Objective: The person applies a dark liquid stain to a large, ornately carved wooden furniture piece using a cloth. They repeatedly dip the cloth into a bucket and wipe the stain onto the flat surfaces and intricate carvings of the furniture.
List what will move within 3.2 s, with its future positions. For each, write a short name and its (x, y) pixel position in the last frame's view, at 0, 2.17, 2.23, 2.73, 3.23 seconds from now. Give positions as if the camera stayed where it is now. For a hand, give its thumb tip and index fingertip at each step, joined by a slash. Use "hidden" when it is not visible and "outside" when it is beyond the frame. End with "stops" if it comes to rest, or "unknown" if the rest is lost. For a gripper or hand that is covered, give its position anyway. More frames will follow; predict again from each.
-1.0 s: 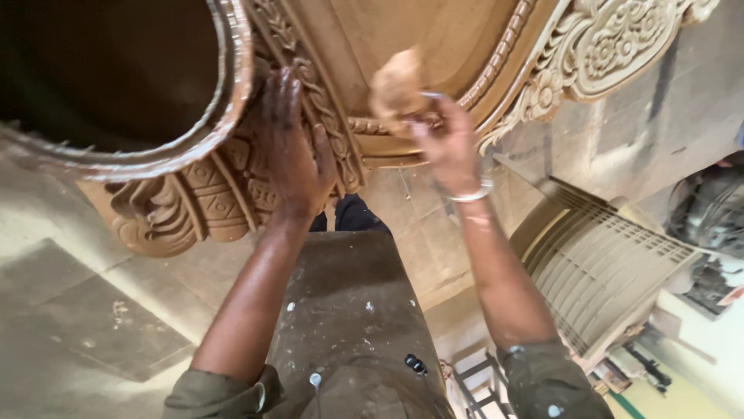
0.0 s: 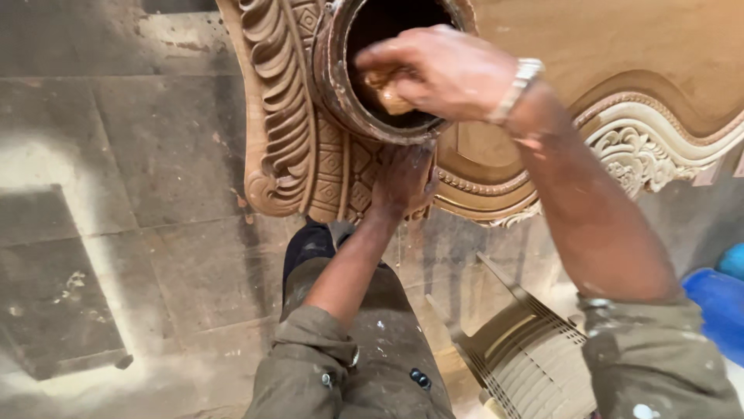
stained orange cloth: (389, 91) (518, 216) (505, 216) (530, 219) (526, 218)
right hand: (406, 88)/(372, 59) (519, 218)/(511, 210) (505, 219)/(500, 215) (523, 230)/(514, 222) (530, 229)/(527, 214)

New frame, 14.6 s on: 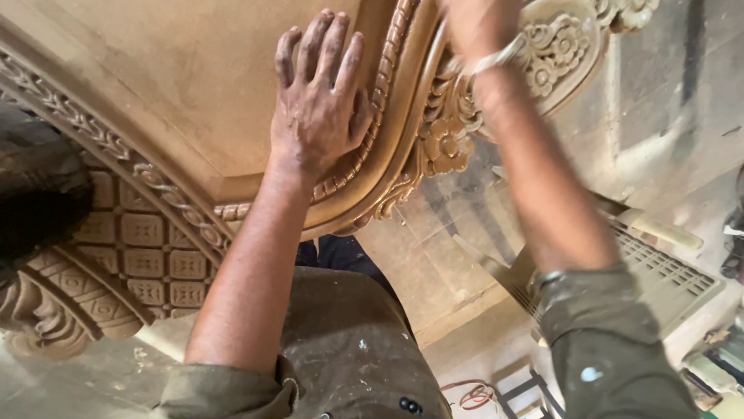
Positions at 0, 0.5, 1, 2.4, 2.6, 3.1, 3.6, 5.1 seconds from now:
stained orange cloth: hidden hidden (280, 218) (352, 124) (295, 213) (140, 308) outside outside
round bucket of dark stain: (33, 192) (33, 192) (33, 192) (33, 192) (33, 192) (33, 192) outside outside
left hand: (363, 95)/(352, 33) (357, 89)/(349, 26) (274, 96)/(266, 58) (185, 257)/(157, 232) (186, 280)/(164, 255) outside outside outside

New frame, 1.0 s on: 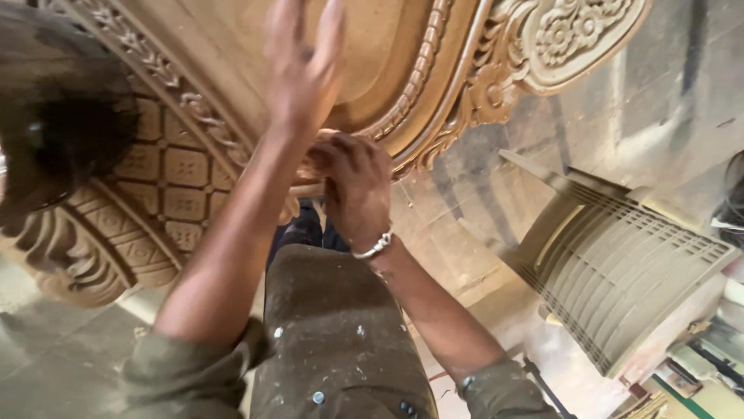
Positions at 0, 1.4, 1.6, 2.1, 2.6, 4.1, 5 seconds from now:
stained orange cloth: (319, 154) (391, 73) (329, 159) (198, 196) outside outside outside
round bucket of dark stain: (56, 116) (56, 116) (56, 116) (56, 116) outside outside hidden
left hand: (335, 8)/outside (216, 194)/(193, 160) (217, 215)/(199, 183) outside outside outside outside
right hand: (332, 173)/(316, 151) (396, 100)/(416, 58) (329, 173)/(338, 145) (235, 215)/(198, 151) outside outside (625, 5)/outside

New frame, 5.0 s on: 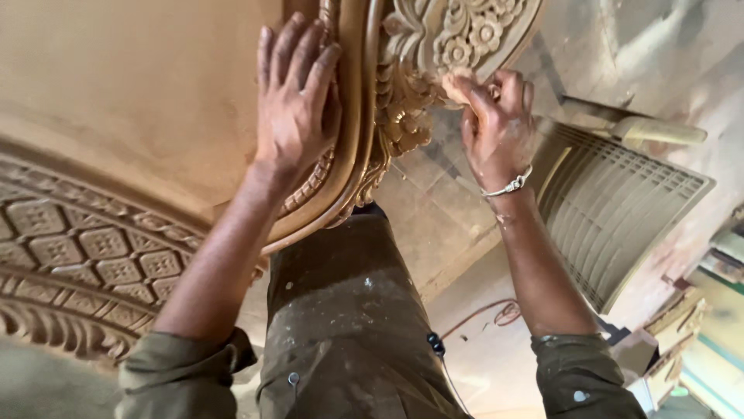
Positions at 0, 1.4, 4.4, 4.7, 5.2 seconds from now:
stained orange cloth: (462, 86) (410, 30) hidden outside outside
left hand: (327, 81)/(330, 41) (358, 99)/(349, 32) (353, 96)/(336, 28) (350, 79)/(334, 18) (354, 78)/(331, 19)
right hand: (469, 106)/(458, 87) (419, 27)/(406, 16) outside outside unknown

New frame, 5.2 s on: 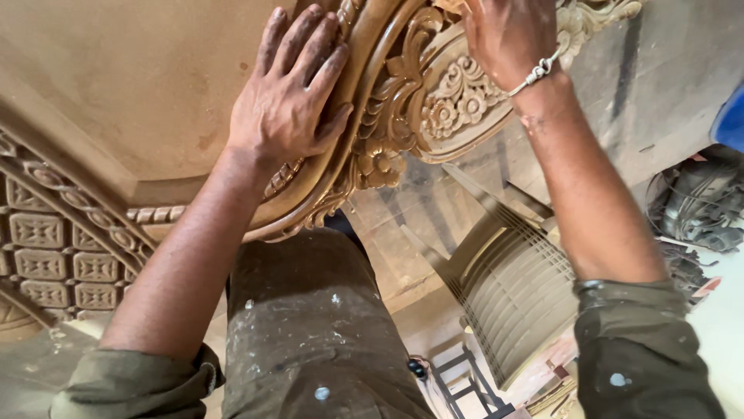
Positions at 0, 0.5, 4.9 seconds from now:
left hand: (346, 107)/(340, 42) (350, 102)/(338, 41) (346, 99)/(330, 29)

